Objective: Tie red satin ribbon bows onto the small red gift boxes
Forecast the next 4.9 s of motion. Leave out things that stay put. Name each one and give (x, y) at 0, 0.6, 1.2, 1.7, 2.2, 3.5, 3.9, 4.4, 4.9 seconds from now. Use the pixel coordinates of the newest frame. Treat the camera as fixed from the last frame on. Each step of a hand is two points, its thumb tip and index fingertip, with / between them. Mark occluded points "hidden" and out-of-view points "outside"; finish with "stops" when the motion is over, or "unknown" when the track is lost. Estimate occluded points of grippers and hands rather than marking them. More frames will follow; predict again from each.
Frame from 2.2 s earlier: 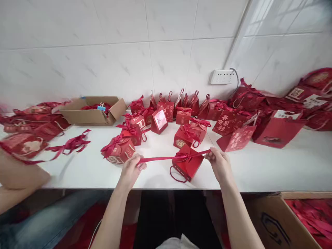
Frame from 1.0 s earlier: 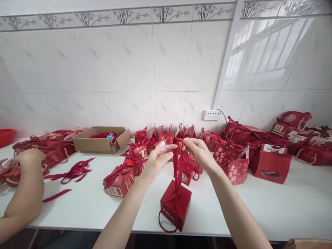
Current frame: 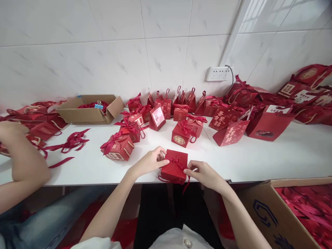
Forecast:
small red gift box: (175, 167) (175, 175) (170, 165) (175, 166) (175, 168) (177, 173) (175, 173) (174, 170) (174, 168)
red satin ribbon: (175, 163) (178, 171) (177, 164) (176, 161) (177, 164) (172, 163) (174, 160) (173, 157) (173, 155)
left hand: (169, 160)/(166, 157) (170, 167)/(164, 171) unknown
right hand: (184, 169)/(189, 175) (184, 176)/(190, 182) (180, 162)/(183, 166) (187, 160)/(189, 165) (189, 162)/(193, 168) (174, 159)/(173, 158) (174, 160)/(171, 161) (174, 157)/(173, 158) (174, 157)/(175, 158)

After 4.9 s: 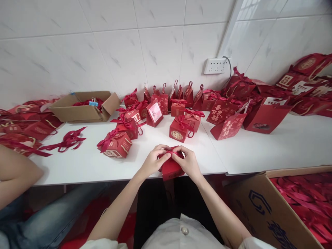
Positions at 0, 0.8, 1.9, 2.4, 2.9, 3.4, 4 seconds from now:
red satin ribbon: (171, 152) (171, 155) (170, 159) (172, 158) (172, 159) (169, 160) (173, 158)
left hand: (171, 155)/(172, 159) (169, 152)/(171, 159) (165, 161)/(165, 165) (165, 161)/(164, 167) (164, 161)/(163, 167) (165, 160)/(163, 170) (166, 163)/(165, 170)
right hand: (171, 153)/(172, 155) (174, 159)/(173, 158) (176, 165)/(177, 161) (184, 156)/(181, 160) (182, 159)/(179, 154) (173, 159)/(171, 160) (182, 154)/(188, 165)

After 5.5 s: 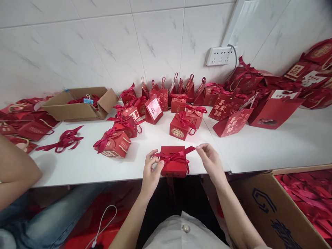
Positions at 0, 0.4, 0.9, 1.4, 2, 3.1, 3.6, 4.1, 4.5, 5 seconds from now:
red satin ribbon: (174, 156) (164, 156) (164, 156) (174, 158) (178, 157) (175, 154) stops
left hand: (162, 160)/(160, 168) (164, 161)/(162, 168) (165, 162)/(163, 169) (165, 164)/(165, 166) (167, 164)/(176, 161) (166, 163)/(175, 154) stops
right hand: (193, 146)/(194, 150) (165, 153)/(167, 155) (165, 154)/(167, 156) (172, 139)/(174, 142) (188, 143)/(190, 148) (185, 156)/(183, 156) (183, 158)/(181, 153) (182, 159)/(181, 153) (180, 156)/(179, 156) (189, 150)/(188, 150)

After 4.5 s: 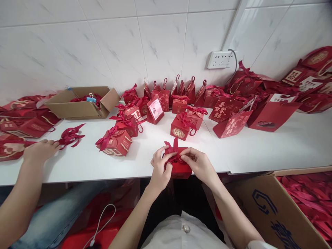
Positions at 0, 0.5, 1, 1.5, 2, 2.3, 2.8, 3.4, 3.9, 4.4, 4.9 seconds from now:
left hand: (167, 162)/(176, 153) (167, 163)/(176, 154) (169, 159)/(168, 161) (168, 159)/(167, 162) (168, 159)/(167, 162) (169, 159)/(168, 161) (169, 159)/(168, 158) (168, 159)/(164, 158) (167, 158)/(163, 159) (169, 158)/(169, 159) (172, 157)/(172, 161)
right hand: (182, 155)/(181, 155) (190, 149)/(190, 150) (186, 160)/(185, 163) (186, 159)/(185, 165) (188, 163)/(187, 160) (187, 159)/(184, 160) (188, 154)/(188, 154) (191, 153)/(196, 155) (192, 153)/(197, 157) (190, 154)/(191, 158) (189, 154)/(191, 160)

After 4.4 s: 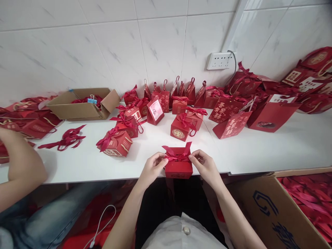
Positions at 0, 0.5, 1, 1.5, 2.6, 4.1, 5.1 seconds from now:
small red gift box: (178, 163) (178, 163) (180, 164) (180, 167) (176, 164) (167, 155) (167, 155)
red satin ribbon: (178, 156) (179, 156) (180, 159) (181, 161) (177, 158) (165, 146) (163, 152)
left hand: (168, 159)/(169, 160) (172, 158)/(172, 162) (172, 156)/(169, 161) (174, 159)/(170, 161) (173, 174)/(159, 155) (161, 146)/(161, 143) (159, 145)/(159, 145)
right hand: (189, 155)/(191, 159) (189, 155)/(191, 160) (189, 155)/(191, 160) (188, 155)/(189, 155) (192, 149)/(185, 148) (168, 154)/(165, 144) (170, 155)/(167, 156)

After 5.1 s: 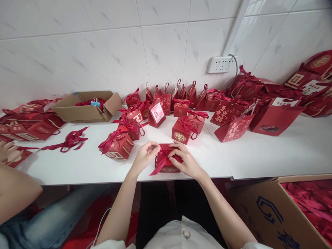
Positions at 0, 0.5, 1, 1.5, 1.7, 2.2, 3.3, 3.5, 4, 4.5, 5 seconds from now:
red satin ribbon: (164, 156) (165, 157) (165, 156) (165, 156) (166, 156) (166, 157) (170, 154) (171, 154) (172, 155) stops
left hand: (160, 148)/(160, 148) (162, 150)/(163, 150) (163, 153)/(163, 152) (158, 146)/(161, 146) (158, 147)/(160, 146) (161, 151)/(161, 152) (166, 147)/(162, 153) (170, 152)/(166, 149) (171, 154)/(167, 149) (172, 154)/(168, 150) (171, 152)/(168, 152)
right hand: (171, 159)/(168, 159) (171, 158)/(170, 159) (171, 159)/(169, 159) (171, 159)/(169, 159) (171, 158)/(169, 159) (171, 159)/(169, 159) (167, 166)/(161, 169) (167, 169)/(165, 172) (167, 173)/(165, 179) (187, 156)/(188, 164) (189, 163)/(194, 174)

